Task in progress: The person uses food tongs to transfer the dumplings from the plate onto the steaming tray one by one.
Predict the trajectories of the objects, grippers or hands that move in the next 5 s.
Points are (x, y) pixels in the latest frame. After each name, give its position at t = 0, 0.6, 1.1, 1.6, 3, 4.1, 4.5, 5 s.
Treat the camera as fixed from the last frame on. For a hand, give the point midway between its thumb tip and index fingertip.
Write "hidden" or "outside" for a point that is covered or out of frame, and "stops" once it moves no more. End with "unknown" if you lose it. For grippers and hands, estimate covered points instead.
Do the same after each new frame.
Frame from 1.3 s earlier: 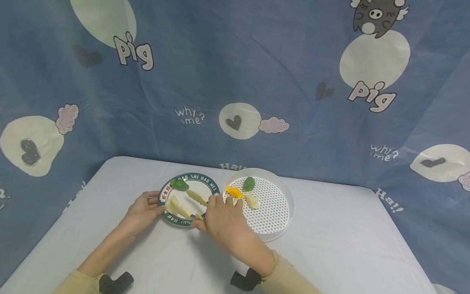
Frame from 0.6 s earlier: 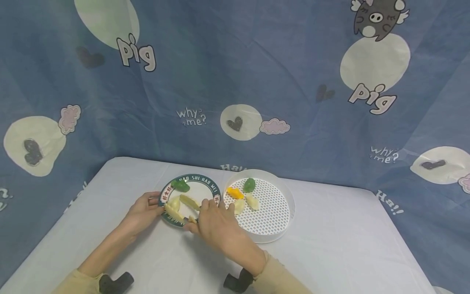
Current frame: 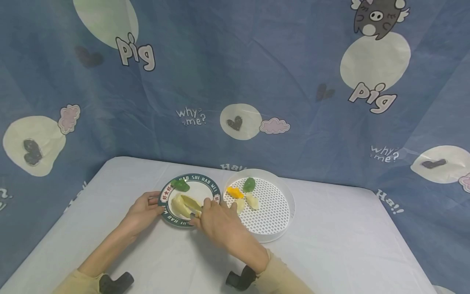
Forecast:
yellow-tipped food tongs: (193, 211) (204, 205) (225, 195) (250, 188) (272, 187) (216, 192) (204, 193) (193, 193)
pale yellow dumpling: (177, 202) (189, 196) (210, 185) (235, 179) (259, 179) (273, 188) stops
right hand: (194, 216) (205, 211) (225, 202) (249, 199) (271, 198) (217, 195) (205, 199) (194, 197)

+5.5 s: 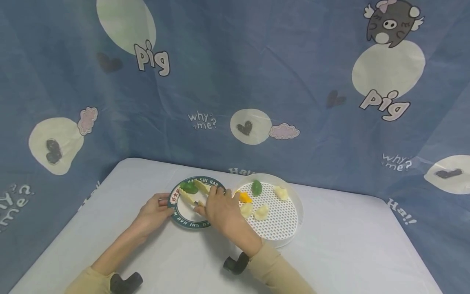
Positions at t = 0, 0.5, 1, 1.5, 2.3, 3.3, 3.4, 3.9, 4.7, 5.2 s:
yellow-tipped food tongs: (200, 197) (198, 200) (203, 198) (211, 192) (236, 190) (267, 193) (269, 194) (271, 196) (265, 198) (248, 195)
green dumpling: (189, 187) (187, 188) (192, 187) (199, 181) (224, 179) (255, 180) (257, 181) (261, 182) (257, 196) (257, 196)
right hand: (199, 199) (197, 206) (202, 203) (212, 202) (235, 199) (266, 206) (269, 207) (271, 208) (263, 210) (249, 207)

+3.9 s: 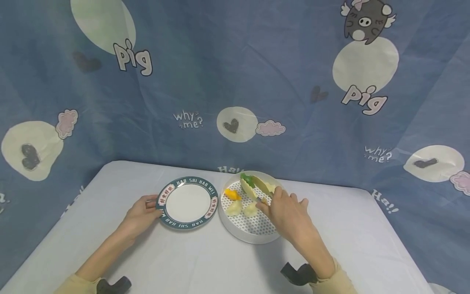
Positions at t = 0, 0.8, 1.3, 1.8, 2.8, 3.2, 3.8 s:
yellow-tipped food tongs: (259, 193) (253, 195) (236, 193) (206, 203) (196, 220) (196, 220) hidden
green dumpling: (248, 180) (245, 193) stops
right hand: (259, 204) (252, 207) (237, 204) (209, 211) (199, 223) (199, 229) unknown

